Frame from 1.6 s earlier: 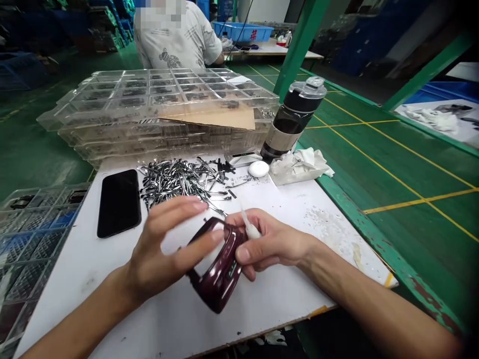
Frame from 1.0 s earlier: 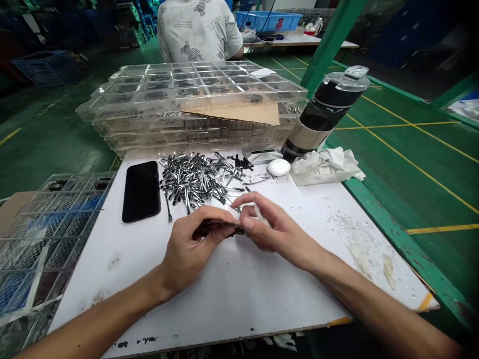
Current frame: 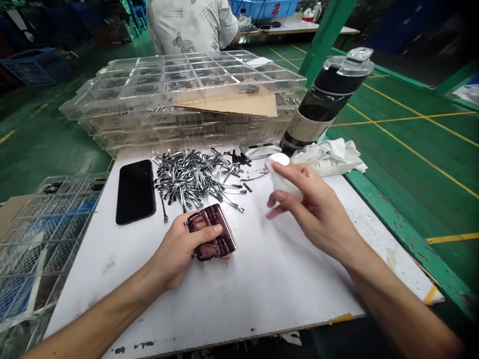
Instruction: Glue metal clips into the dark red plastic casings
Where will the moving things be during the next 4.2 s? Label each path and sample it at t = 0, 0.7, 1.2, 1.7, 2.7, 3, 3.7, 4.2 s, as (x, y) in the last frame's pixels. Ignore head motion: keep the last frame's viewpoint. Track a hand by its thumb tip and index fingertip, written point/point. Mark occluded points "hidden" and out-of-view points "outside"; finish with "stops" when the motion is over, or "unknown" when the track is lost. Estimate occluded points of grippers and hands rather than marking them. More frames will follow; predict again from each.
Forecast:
small white glue bottle: (284, 182) (282, 203) (275, 205) (275, 205) (278, 207) (279, 209) (278, 209) (275, 209)
right hand: (278, 193)/(267, 166) (275, 211)/(276, 198) (268, 214)/(270, 201) (267, 213)/(269, 200) (269, 215)/(270, 201) (274, 215)/(272, 203) (274, 218)/(271, 205) (268, 218)/(266, 203)

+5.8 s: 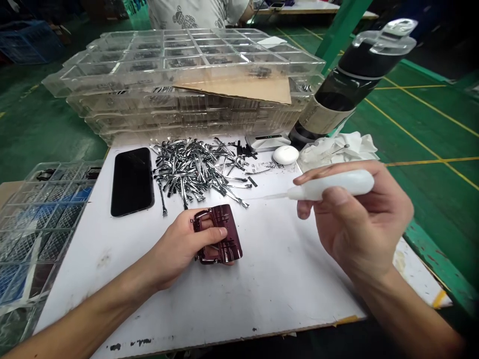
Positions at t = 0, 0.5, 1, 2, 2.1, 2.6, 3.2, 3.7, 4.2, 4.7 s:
small white glue bottle: (333, 185) (446, 164) (371, 150) (304, 206) (306, 207) (305, 213) (308, 218) (304, 220) (304, 219) outside
thin metal pin tool: hidden hidden (351, 142) (249, 216) (251, 216) (251, 222) (254, 230) (253, 231) (253, 232) (416, 147)
left hand: (234, 228)/(229, 229) (232, 232)/(225, 231) (239, 233)/(227, 242) (237, 227)/(233, 227) (238, 227)/(232, 229) (238, 226)/(232, 229) (235, 227)/(230, 230) (234, 227)/(230, 229) (234, 227)/(230, 228) (236, 229)/(230, 236)
right hand: (321, 192)/(330, 182) (386, 149)/(399, 146) (342, 142)/(342, 151) (268, 206)/(268, 210) (270, 206)/(271, 211) (267, 213)/(267, 216) (272, 220)/(273, 224) (269, 222)/(269, 227) (270, 222)/(270, 225) (472, 115)/(469, 133)

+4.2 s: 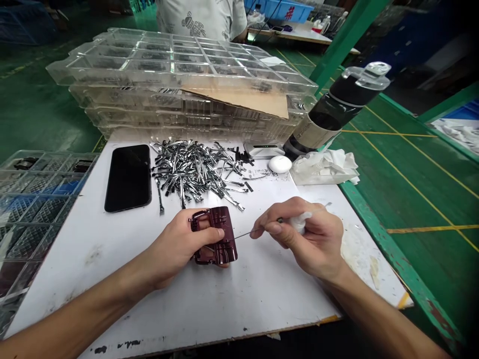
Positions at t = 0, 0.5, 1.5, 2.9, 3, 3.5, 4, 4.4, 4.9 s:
dark red plastic casing: (214, 236) (215, 239) (210, 221) (215, 181) (217, 183) (221, 192) (225, 193) (224, 193) (222, 189)
small white glue bottle: (298, 222) (462, 174) hidden (318, 165) (299, 179) (276, 185) stops
thin metal pin tool: (251, 232) (390, 167) hidden hidden hidden hidden hidden hidden hidden
chrome metal clip: hidden hidden hidden (266, 166) (241, 191) (228, 198) (230, 197) (230, 202) (227, 202)
left hand: (231, 228)/(227, 230) (233, 230)/(226, 237) (217, 211)/(218, 197) (217, 199)/(210, 177) (219, 202)/(213, 178) (222, 211)/(225, 189) (216, 207)/(222, 191) (214, 203)/(221, 190) (220, 212)/(222, 189)
right hand: (267, 224)/(267, 226) (427, 146)/(425, 160) (249, 223)/(244, 227) (281, 169)/(280, 172) (266, 183)/(265, 186) (248, 189)/(251, 193) (245, 193)/(252, 190) (247, 202)/(255, 200) (249, 197)/(255, 195)

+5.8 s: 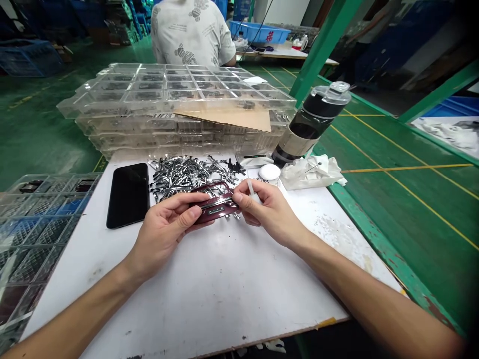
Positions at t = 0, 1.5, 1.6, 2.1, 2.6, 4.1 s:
dark red plastic casing: (214, 203) (201, 224) (204, 228) (207, 239) stops
small white glue bottle: (254, 196) (240, 191) (245, 194) (258, 185) (251, 190) (264, 183)
left hand: (202, 206)/(207, 197) (210, 217)/(205, 213) (215, 220)/(210, 216) (217, 227)/(210, 229) (217, 230)/(209, 227) (217, 229)/(209, 225)
right hand: (233, 195)/(238, 202) (235, 209)/(220, 180) (239, 202)/(223, 177) (254, 188)/(251, 183) (245, 190)/(244, 188) (263, 181)/(258, 182)

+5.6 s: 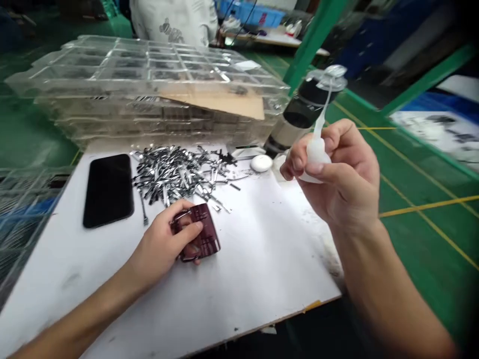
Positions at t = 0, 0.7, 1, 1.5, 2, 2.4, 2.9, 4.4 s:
small white glue bottle: (316, 157) (330, 158) (436, 129) (262, 192) (274, 200) (262, 217) (263, 218) (331, 159)
thin metal pin tool: (302, 159) (301, 162) (349, 130) (226, 199) (237, 208) (231, 230) (232, 231) (295, 151)
right hand: (310, 161)/(332, 147) (308, 152)/(306, 158) (365, 109)/(373, 115) (225, 192)/(232, 194) (241, 199)/(247, 199) (229, 226)/(234, 229) (227, 229)/(234, 229) (293, 154)/(296, 150)

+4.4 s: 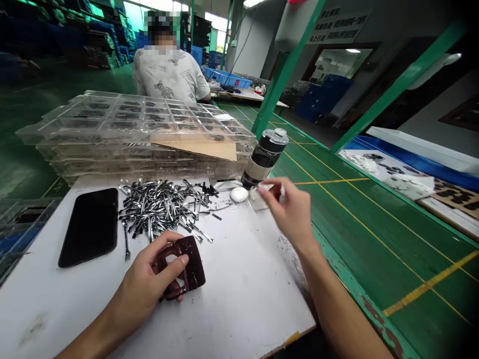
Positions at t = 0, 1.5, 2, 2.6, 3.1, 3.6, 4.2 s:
small white glue bottle: (283, 194) hidden hidden hidden hidden (239, 220) (229, 226)
dark red plastic casing: hidden hidden hidden hidden (113, 198) (193, 228) (188, 224)
chrome metal clip: hidden hidden hidden hidden hidden (211, 225) (200, 232)
left hand: (194, 253)/(187, 245) outside (46, 274)/(50, 268) unknown

